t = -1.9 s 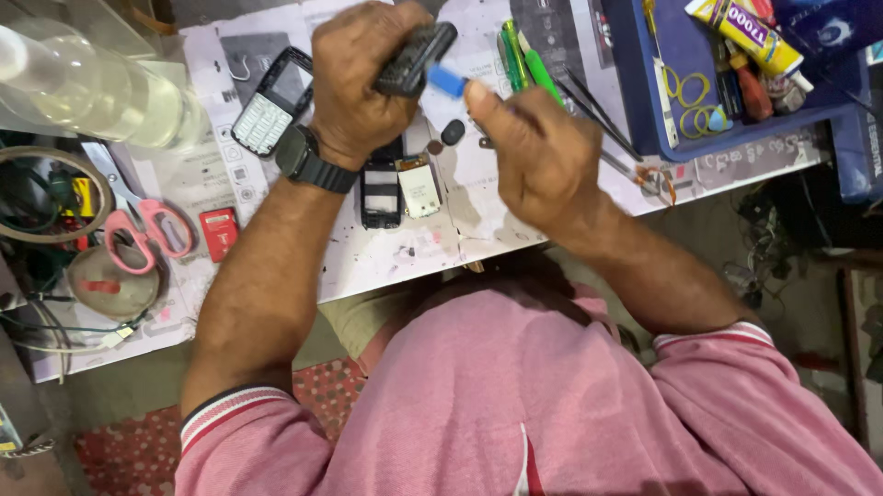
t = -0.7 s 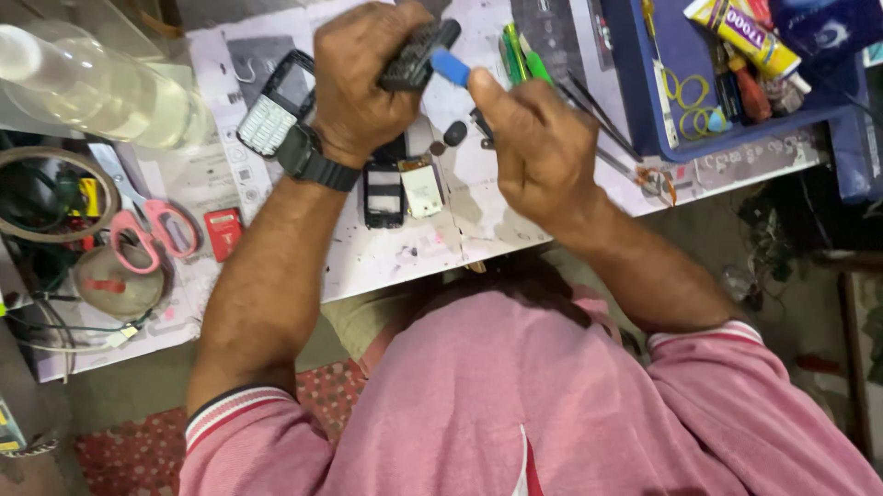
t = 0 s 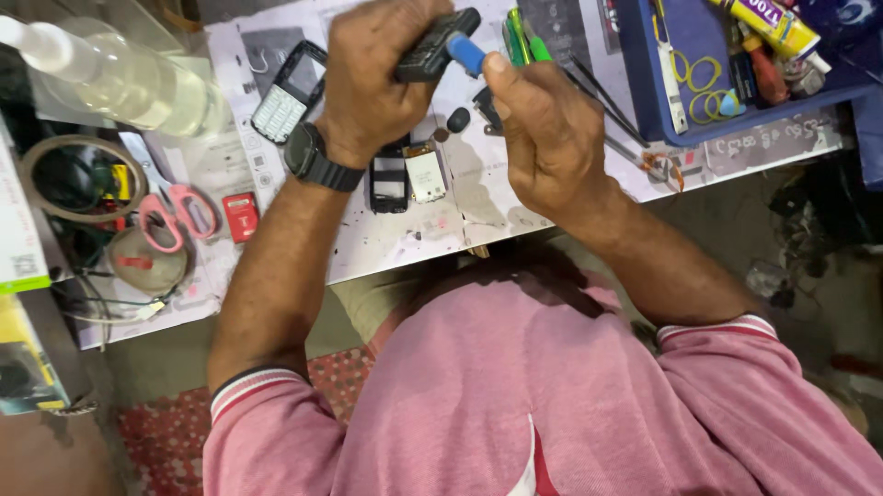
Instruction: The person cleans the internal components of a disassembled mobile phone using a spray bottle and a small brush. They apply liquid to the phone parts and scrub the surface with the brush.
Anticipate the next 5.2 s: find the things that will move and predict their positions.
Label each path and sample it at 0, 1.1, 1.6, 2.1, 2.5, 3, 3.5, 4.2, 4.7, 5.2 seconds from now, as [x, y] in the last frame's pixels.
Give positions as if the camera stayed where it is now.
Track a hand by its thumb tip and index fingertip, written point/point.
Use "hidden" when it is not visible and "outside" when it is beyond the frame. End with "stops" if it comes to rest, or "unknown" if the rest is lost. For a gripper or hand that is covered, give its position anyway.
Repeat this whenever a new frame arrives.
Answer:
black keypad phone body: [436, 45] [416, 70] [410, 127] [404, 182] [427, 182] [422, 143] [416, 97] [421, 81] [424, 67] [424, 75]
blue toothbrush: [468, 55] [441, 55] [528, 280] [539, 298] [552, 321] [572, 355] [455, 93] [450, 74] [447, 72] [624, 138]
left hand: [436, 41]/[450, 7] [435, 63]/[441, 37] unknown
right hand: [500, 95]/[490, 57] [493, 92]/[460, 53] [547, 286]/[541, 282] [524, 192]/[517, 175] [520, 196]/[516, 174] [607, 370]/[560, 329] [493, 104]/[459, 79] [482, 84]/[461, 61] [492, 89]/[458, 62] [510, 52]/[507, 51]

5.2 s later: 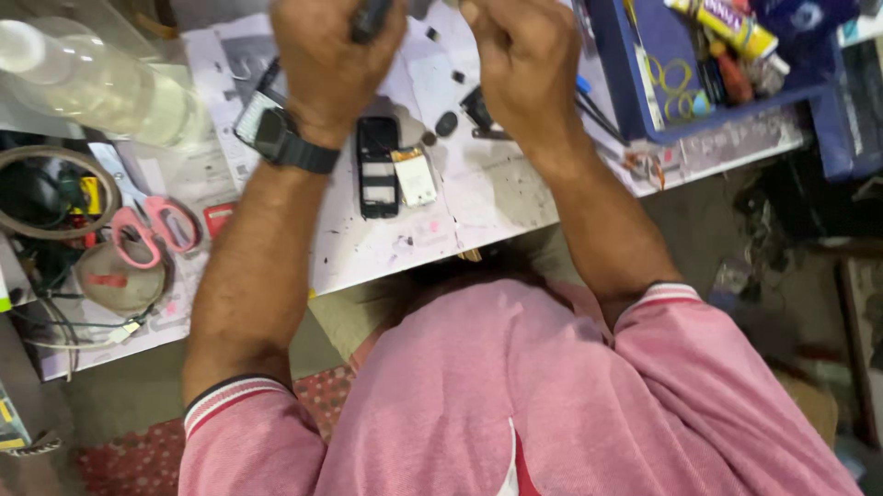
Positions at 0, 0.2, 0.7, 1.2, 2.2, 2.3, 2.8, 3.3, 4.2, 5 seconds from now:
blue toothbrush: [581, 85] outside [407, 21] [406, 22] [416, 6] [411, 12] [406, 21] [410, 12] stops
right hand: [474, 6]/[472, 2] [451, 15]/outside [449, 32]/outside [440, 26]/outside [439, 29]/outside [441, 29]/outside [441, 29]/outside [435, 26]/outside [437, 24]/outside [453, 24]/outside

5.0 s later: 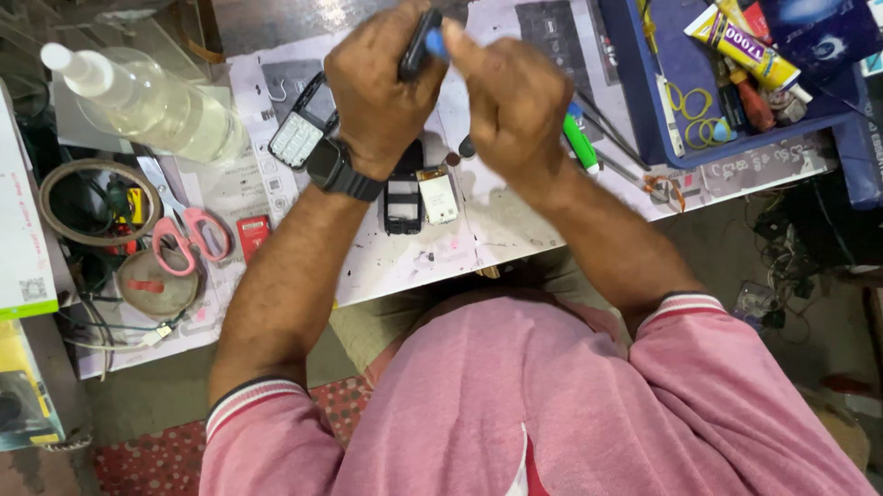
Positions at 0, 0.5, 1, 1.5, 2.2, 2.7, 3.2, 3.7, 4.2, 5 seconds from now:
blue toothbrush: [436, 43] [438, 36] [448, 44] [458, 24] [450, 34] [448, 33] [446, 40] [438, 58] [449, 58] [445, 66]
left hand: [449, 33]/outside [447, 37]/[431, 19] [454, 35]/[437, 7] [450, 29]/[440, 4] [456, 29]/outside [454, 26]/outside [455, 25]/outside [453, 30]/[429, 2] [450, 37]/[432, 0] [459, 45]/[436, 10]
right hand: [472, 56]/[455, 27] [469, 52]/[453, 25] [480, 50]/[462, 20] [500, 51]/[474, 19] [481, 60]/[462, 27] [471, 54]/[463, 20] [462, 58]/[461, 28] [465, 71]/[456, 41] [468, 73]/[461, 31] [478, 75]/[466, 41]

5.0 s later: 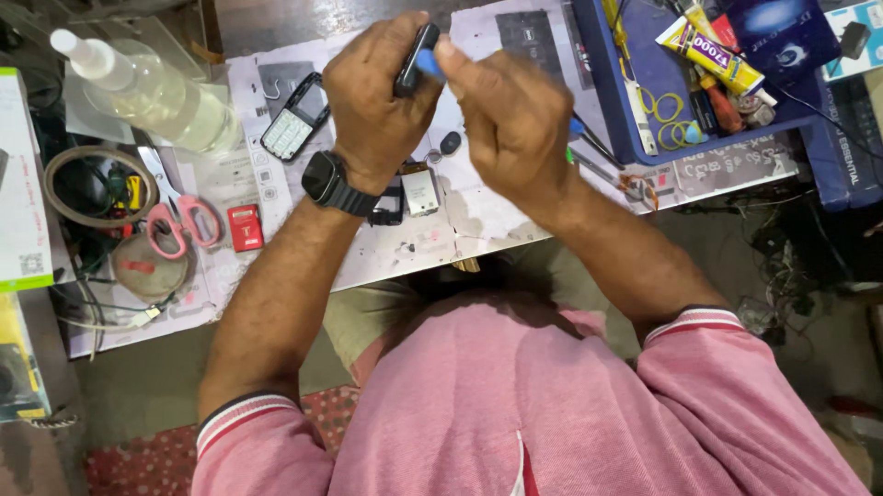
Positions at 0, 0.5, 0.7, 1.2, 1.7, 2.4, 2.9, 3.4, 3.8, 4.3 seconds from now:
black keypad phone body: [415, 59] [410, 64] [410, 64] [422, 65] [419, 73] [422, 72] [428, 83] [416, 90] [418, 83] [427, 84]
blue toothbrush: [429, 63] [428, 73] [435, 68] [456, 54] [431, 56] [431, 62] [441, 74] [425, 79] [423, 86] [444, 96]
left hand: [446, 49]/[423, 15] [440, 52]/[420, 20] [437, 44]/[419, 20] [442, 59]/[431, 24] [444, 59]/[430, 27] [445, 63]/[431, 29] [452, 69]/[438, 38] [445, 70]/[427, 43] [445, 64]/[427, 39] [448, 67]/[434, 39]
right hand: [462, 74]/[446, 37] [458, 83]/[443, 53] outside/[583, 19] [470, 80]/[463, 45] [461, 83]/[446, 48] [460, 86]/[447, 56] [472, 95]/[463, 62] [463, 101]/[441, 72] [463, 103]/[441, 73] [472, 105]/[459, 78]

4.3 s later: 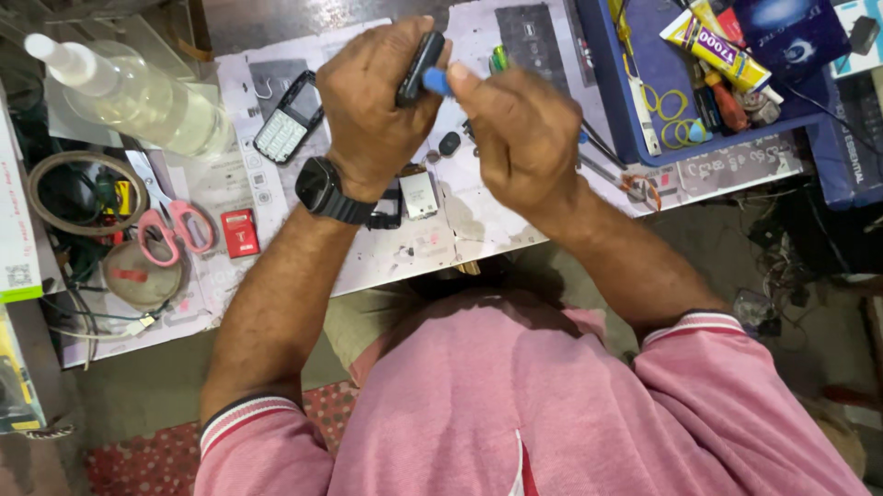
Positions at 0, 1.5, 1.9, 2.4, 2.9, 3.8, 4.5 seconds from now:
black keypad phone body: [419, 68] [397, 71] [402, 73] [400, 71] [405, 69] [456, 101] [436, 79]
blue toothbrush: [437, 81] [494, 39] [444, 71] [421, 80] [418, 77] [525, 80] [464, 76]
left hand: [441, 49]/[425, 19] [427, 48]/[406, 25] [428, 58]/[411, 30] [433, 59]/[411, 31] [427, 53]/[409, 25] [484, 91]/[464, 58] [452, 77]/[445, 45]
right hand: [468, 90]/[454, 62] [487, 80]/[477, 45] [460, 81]/[456, 48] [440, 94]/[432, 62] [446, 89]/[431, 55] [514, 21]/[492, 26] [483, 94]/[476, 70]

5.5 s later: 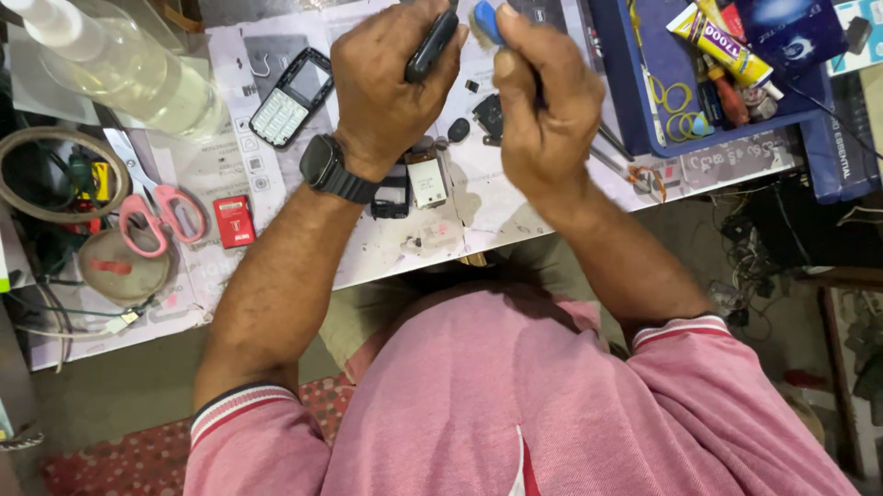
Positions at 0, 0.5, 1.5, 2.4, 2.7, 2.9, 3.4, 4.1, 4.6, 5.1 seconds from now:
black keypad phone body: [432, 45] [427, 52] [432, 59] [435, 61] [437, 58] [441, 62] [448, 63] [436, 53] [440, 53] [443, 46]
blue toothbrush: [488, 23] [445, 35] [455, 26] [451, 44] [447, 43] [450, 53] [459, 51] [448, 35] [454, 37] [449, 47]
left hand: [464, 29]/[446, 8] [460, 38]/[442, 3] [470, 45]/[456, 8] [472, 43]/[457, 10] [477, 41]/[456, 9] [478, 43]/[458, 14] [483, 52]/[465, 19] [477, 47]/[454, 16] [480, 39]/[458, 2] [493, 30]/outside
right hand: [501, 54]/[504, 17] [461, 77]/[460, 37] [480, 79]/[483, 24] [478, 85]/[480, 40] [474, 85]/[474, 41] [481, 87]/[478, 48] [484, 89]/[483, 49] [476, 91]/[469, 50] [477, 87]/[477, 44] [491, 87]/[490, 39]

